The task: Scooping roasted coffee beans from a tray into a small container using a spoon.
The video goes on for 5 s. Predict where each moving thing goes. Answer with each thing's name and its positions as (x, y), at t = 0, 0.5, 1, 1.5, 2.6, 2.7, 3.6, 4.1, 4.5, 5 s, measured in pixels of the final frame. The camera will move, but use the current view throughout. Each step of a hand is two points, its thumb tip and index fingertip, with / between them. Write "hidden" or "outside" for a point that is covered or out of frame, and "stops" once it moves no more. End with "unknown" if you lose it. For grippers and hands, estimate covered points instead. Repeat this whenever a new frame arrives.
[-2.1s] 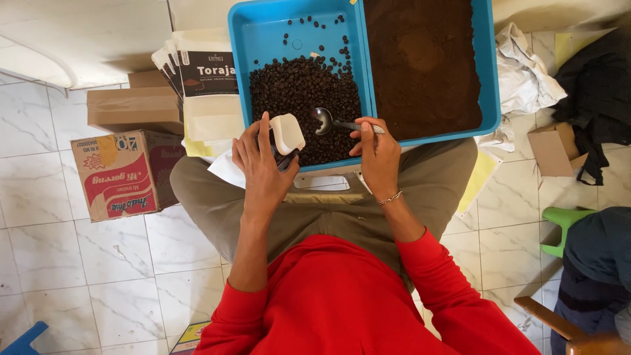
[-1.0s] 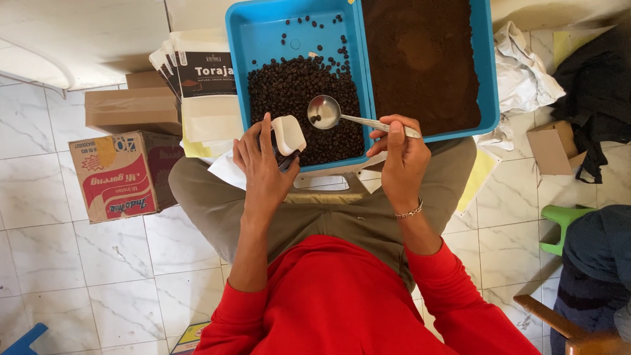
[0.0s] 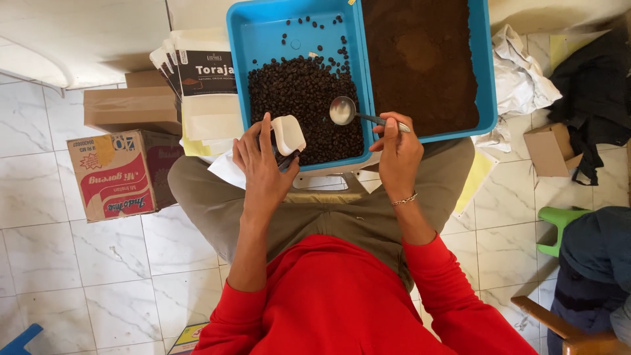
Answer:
metal spoon: (363, 116) (341, 125) (345, 122) (361, 115) (349, 121) (352, 119) (373, 118) (373, 118) (373, 119) (368, 117)
white coffee pouch with black label: (286, 140) (284, 140) (283, 139) (289, 141) (288, 141) (287, 140) (282, 155) (258, 138) (255, 136) (265, 136)
left hand: (295, 161)/(267, 116) (293, 160)/(265, 116) (291, 159)/(262, 116) (298, 161)/(271, 115) (297, 162)/(269, 117) (297, 162)/(269, 116) (305, 165)/(257, 129) (287, 148)/(221, 112) (280, 143)/(216, 112) (285, 145)/(236, 112)
right hand: (395, 122)/(382, 120) (366, 126)/(354, 125) (380, 122)/(366, 121) (401, 119)/(385, 116) (394, 129)/(376, 125) (396, 126)/(378, 124) (415, 125)/(399, 121) (414, 124)/(398, 119) (412, 124)/(397, 121) (395, 123)/(384, 120)

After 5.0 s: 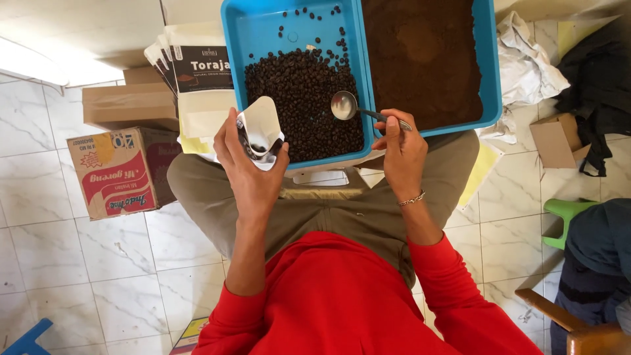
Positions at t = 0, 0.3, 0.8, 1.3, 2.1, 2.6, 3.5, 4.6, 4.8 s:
metal spoon: (367, 112) (355, 121) (342, 125) (341, 127) (357, 117) (364, 118) (362, 119) stops
left hand: (281, 143)/(230, 109) (282, 147)/(233, 112) (287, 149)/(239, 111) (288, 148)/(243, 112) (283, 148)/(240, 112) (285, 151)/(244, 113) stops
right hand: (394, 118)/(383, 115) (383, 122)/(372, 120) (366, 130)/(356, 129) (367, 129)/(355, 129) (392, 119)/(381, 118) (402, 118)/(389, 116) stops

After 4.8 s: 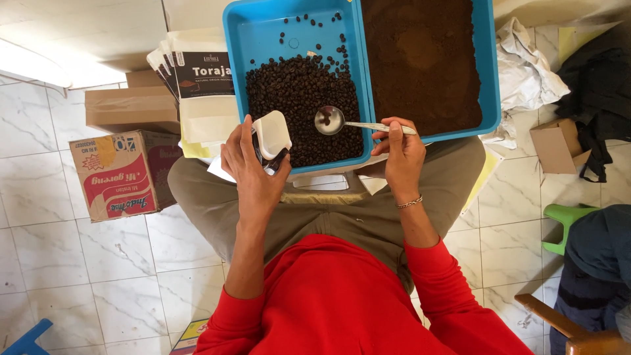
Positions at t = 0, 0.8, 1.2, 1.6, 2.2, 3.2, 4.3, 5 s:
metal spoon: (358, 124) (360, 124) (363, 121) (362, 118) (337, 121) (353, 109) (350, 141) (349, 142)
white coffee pouch with black label: (272, 141) (271, 142) (272, 142) (275, 144) (282, 142) (246, 153) (267, 150) (272, 140)
left hand: (287, 157)/(248, 118) (287, 157)/(247, 119) (289, 158)/(250, 119) (288, 160)/(255, 119) (294, 161)/(260, 119) (275, 157)/(201, 143) (290, 159)/(225, 135) (290, 151)/(248, 119)
right hand: (398, 124)/(384, 123) (408, 122)/(393, 121) (408, 121)/(393, 119) (410, 118)/(393, 117) (382, 144)/(366, 138) (371, 138)/(364, 127) (382, 137)/(370, 140) (376, 141)/(365, 143)

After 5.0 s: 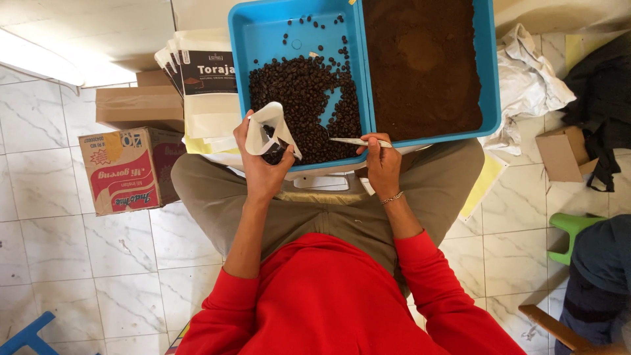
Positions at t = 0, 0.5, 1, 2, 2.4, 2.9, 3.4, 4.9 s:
metal spoon: (347, 140) (346, 138) (345, 141) (349, 142) (347, 141) (351, 140) (352, 134) (353, 127)
white coffee pouch with black label: (270, 134) (268, 134) (263, 144) (267, 153) (268, 147) (246, 150) (250, 141) (259, 142)
left hand: (288, 147)/(247, 112) (289, 146)/(250, 116) (288, 154)/(237, 123) (295, 160)/(234, 134) (292, 155)/(236, 126) (280, 148)/(197, 135) (280, 151)/(213, 124) (277, 157)/(228, 123)
right hand: (374, 139)/(363, 141) (379, 134)/(367, 139) (375, 136)/(364, 139) (368, 141)/(363, 139) (367, 140)/(362, 140) (374, 139)/(367, 140) (380, 134)/(373, 136) (382, 130)/(375, 131)

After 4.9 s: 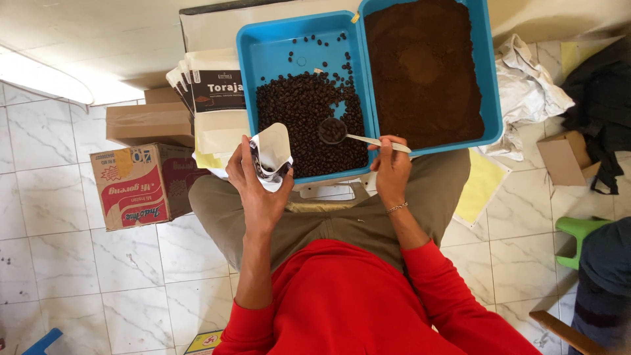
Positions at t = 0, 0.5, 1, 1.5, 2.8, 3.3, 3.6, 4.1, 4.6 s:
metal spoon: (359, 138) (362, 138) (357, 139) (366, 139) (361, 136) (357, 136) (373, 129) (354, 137) (347, 149)
white coffee pouch with black label: (270, 155) (266, 158) (271, 158) (293, 156) (300, 156) (299, 156) (295, 156) (260, 173) (265, 171)
left hand: (287, 169)/(242, 138) (285, 173)/(238, 144) (286, 174)/(243, 143) (296, 181)/(277, 133) (306, 181)/(285, 132) (305, 180)/(285, 133) (303, 179)/(274, 133) (293, 173)/(217, 155) (295, 173)/(224, 152)
right hand: (388, 140)/(381, 141) (393, 138)/(385, 139) (387, 141)/(379, 141) (398, 140)/(389, 140) (392, 143)/(385, 141) (387, 149)/(376, 149) (398, 140)/(391, 138) (375, 145)/(367, 141) (370, 151)/(360, 148)

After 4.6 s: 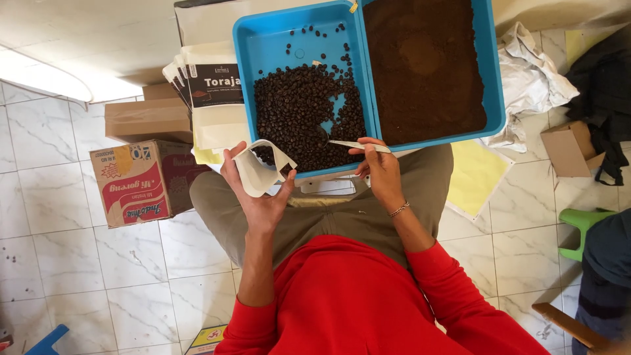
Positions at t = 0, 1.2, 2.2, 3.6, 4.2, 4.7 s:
metal spoon: (347, 144) (358, 138) (355, 137) (359, 136) (362, 130) (373, 120)
white coffee pouch with black label: (263, 167) (264, 155) (265, 157) (270, 158) (295, 151) (283, 153)
left hand: (294, 168)/(221, 149) (287, 165)/(233, 141) (287, 166)/(233, 143) (286, 172)/(240, 146) (300, 177)/(278, 129) (299, 171)/(255, 133)
right hand: (370, 145)/(360, 142) (392, 140)/(379, 138) (392, 139)/(380, 137) (395, 140)/(384, 136) (404, 141)/(391, 135) (410, 135)/(399, 127)

